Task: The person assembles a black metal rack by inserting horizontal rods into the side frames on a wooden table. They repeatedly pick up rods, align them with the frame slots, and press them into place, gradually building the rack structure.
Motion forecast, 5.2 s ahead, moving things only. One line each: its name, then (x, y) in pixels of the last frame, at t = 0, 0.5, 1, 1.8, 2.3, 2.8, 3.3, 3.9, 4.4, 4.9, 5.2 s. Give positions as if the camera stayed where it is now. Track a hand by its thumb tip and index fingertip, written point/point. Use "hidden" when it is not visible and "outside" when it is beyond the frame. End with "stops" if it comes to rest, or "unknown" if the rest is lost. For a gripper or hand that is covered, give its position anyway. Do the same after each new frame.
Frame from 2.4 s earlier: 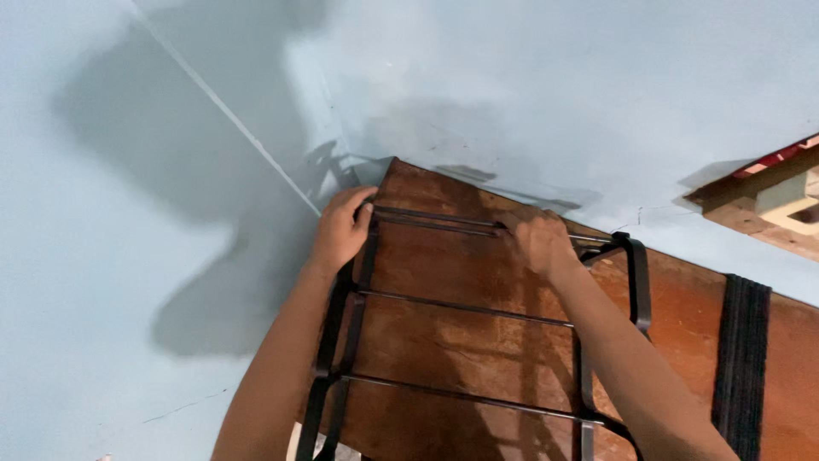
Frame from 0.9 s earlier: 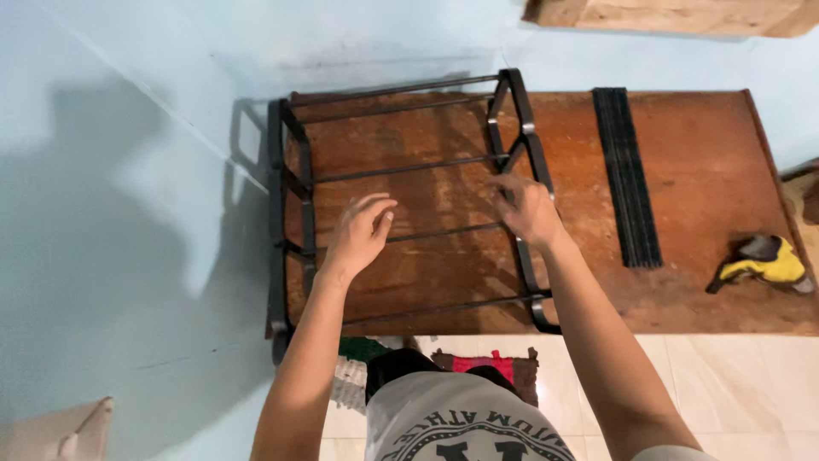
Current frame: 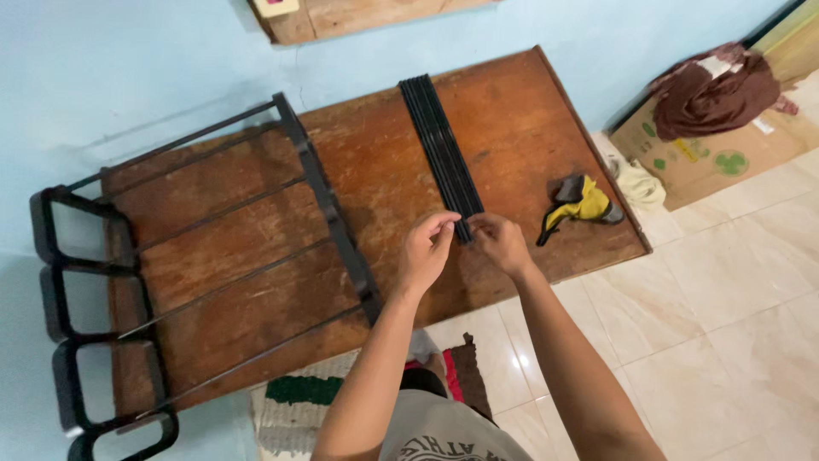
thin black metal rod: hidden (459, 147) (472, 150) (461, 185) (377, 353) (357, 388) (299, 289) (262, 212) (200, 192) (201, 184) (196, 185)
left hand: (450, 222)/(456, 215) (451, 191)/(454, 185) (467, 195)/(467, 188) (493, 217)/(486, 207) (385, 357)/(381, 340) (308, 404)/(308, 399) (180, 344)/(182, 340) (151, 267)/(153, 263) (102, 255)/(100, 250) (56, 245)/(54, 236) (73, 245)/(60, 233)
right hand: (476, 230)/(473, 219) (479, 199)/(478, 184) (492, 198)/(495, 204) (499, 242)/(494, 251) (426, 345)/(424, 359) (360, 396)/(360, 379) (261, 317)/(272, 303) (189, 255)/(200, 242) (130, 237)/(139, 227) (147, 217)/(150, 209) (140, 222)/(145, 217)

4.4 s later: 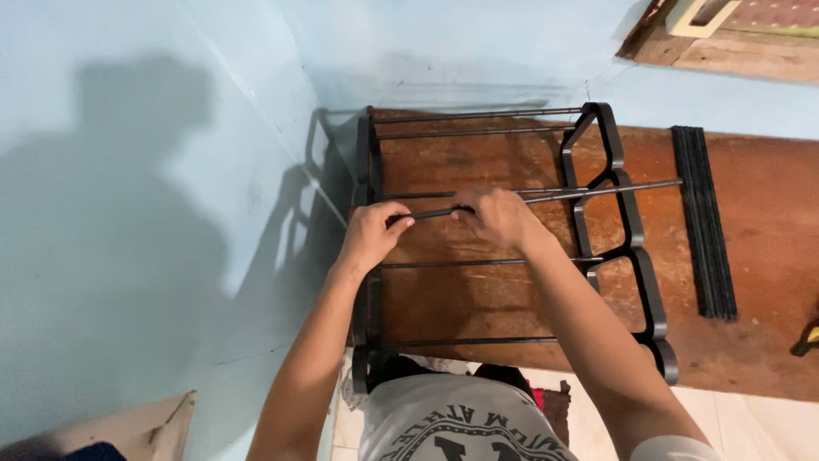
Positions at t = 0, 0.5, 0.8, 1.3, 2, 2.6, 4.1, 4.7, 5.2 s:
thin black metal rod: (535, 199) (509, 184) (493, 180) (486, 180) (485, 183) (483, 185) (486, 190) (477, 180) (466, 177)
left hand: (413, 219)/(408, 212) (358, 188)/(357, 180) (358, 190)/(355, 177) (358, 187)/(354, 170) (361, 189)/(357, 171) (363, 190)/(359, 169) (361, 190)/(350, 165) (494, 195)/(500, 177) (578, 173)/(581, 160)
right hand: (454, 215)/(456, 206) (431, 191)/(433, 183) (416, 192)/(418, 187) (408, 190)/(407, 182) (422, 203)/(412, 187) (421, 199)/(409, 185) (387, 207)/(381, 187) (537, 186)/(542, 167) (597, 159)/(609, 141)

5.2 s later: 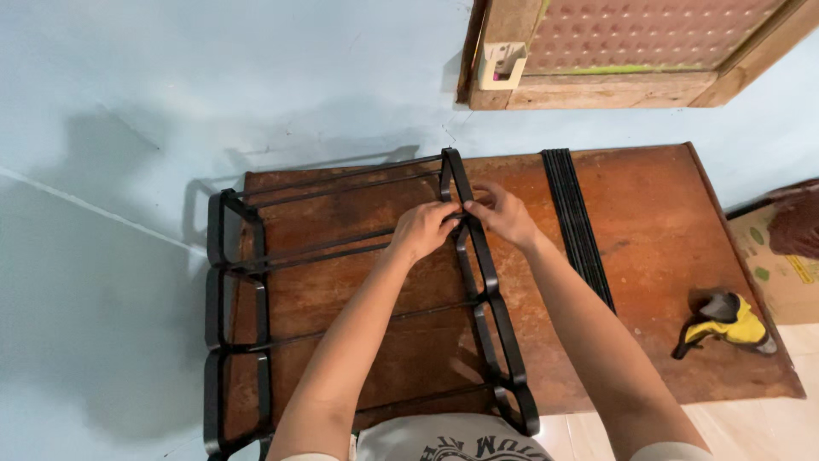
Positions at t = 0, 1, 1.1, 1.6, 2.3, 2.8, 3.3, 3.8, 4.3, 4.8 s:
left hand: (455, 220)/(456, 206) (447, 223)/(458, 214) (446, 225)/(456, 216) (442, 230)/(453, 220) (449, 228)/(448, 221) (447, 227)/(448, 220) (445, 229)/(445, 222) (435, 244)/(439, 227) (441, 316)/(448, 303) (494, 358)/(500, 344)
right hand: (468, 205)/(480, 184) (464, 203)/(462, 198) (466, 202)/(465, 195) (466, 200)/(462, 192) (470, 209)/(468, 212) (468, 230)/(471, 216) (470, 230)/(468, 217) (478, 234)/(480, 221) (493, 264)/(501, 248) (510, 346)/(511, 331)

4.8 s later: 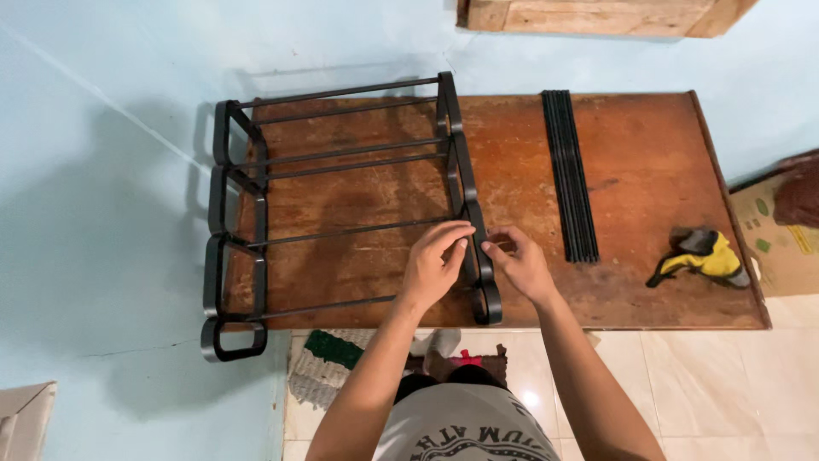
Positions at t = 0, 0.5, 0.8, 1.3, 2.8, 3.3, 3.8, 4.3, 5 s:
thin black metal rod: hidden hidden hidden (606, 170) (597, 265) (563, 361) (490, 424) (496, 329) (387, 236)
left hand: (463, 241)/(470, 229) (579, 296)/(587, 291) (585, 257)/(588, 249) (586, 249)/(589, 243) (623, 255)/(622, 238) (532, 345)/(525, 321) (370, 435)/(370, 420) (353, 342)/(349, 330) (280, 271)/(277, 262)
right hand: (486, 246)/(489, 236) (565, 288)/(564, 278) (609, 265)/(610, 253) (613, 244)/(611, 234) (600, 340)/(593, 343) (561, 358)/(557, 365) (485, 426)/(481, 407) (410, 350)/(411, 333) (310, 265)/(310, 255)

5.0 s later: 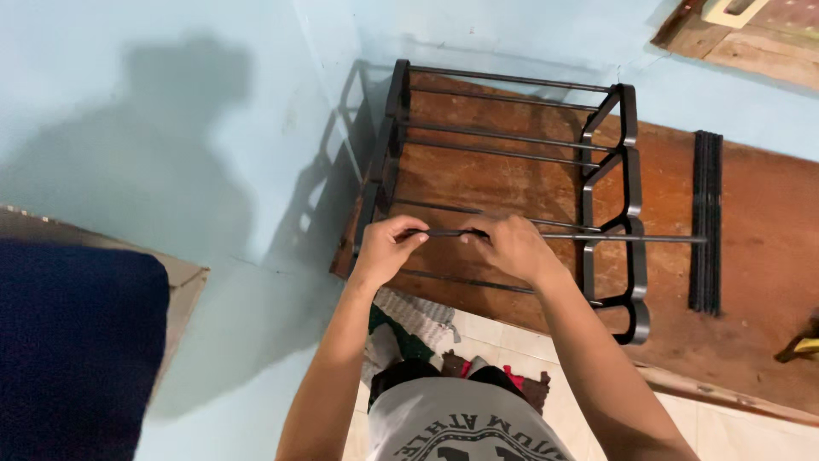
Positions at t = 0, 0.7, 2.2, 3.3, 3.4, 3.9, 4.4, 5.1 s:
thin black metal rod: (553, 236) (532, 221) (519, 205) (517, 201) (510, 203) (491, 198) (489, 203) (483, 201)
left hand: (426, 236)/(425, 226) (393, 186)/(391, 167) (393, 193)/(390, 164) (476, 210)/(487, 192) (504, 216)/(516, 199) (607, 221)/(621, 207) (604, 220)/(614, 215) (593, 224)/(603, 218)
right hand: (466, 239)/(465, 230) (438, 196)/(440, 190) (430, 204)/(423, 194) (502, 206)/(508, 188) (534, 209)/(536, 192) (612, 237)/(642, 198) (616, 235)/(632, 205) (616, 228)/(626, 210)

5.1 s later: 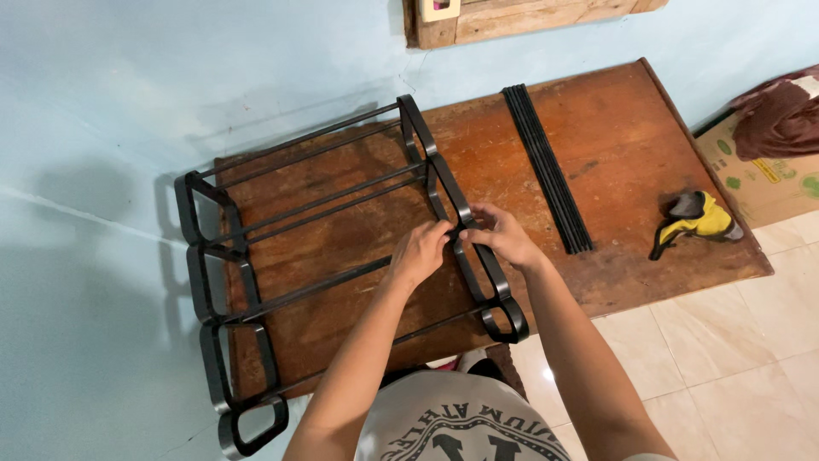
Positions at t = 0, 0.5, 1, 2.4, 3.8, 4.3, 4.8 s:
right hand: (462, 234)/(466, 207) (483, 218)/(472, 213) (467, 235)/(463, 223) (475, 222)/(466, 223) (465, 243)/(470, 223) (466, 244)/(469, 234) (461, 246)/(466, 238)

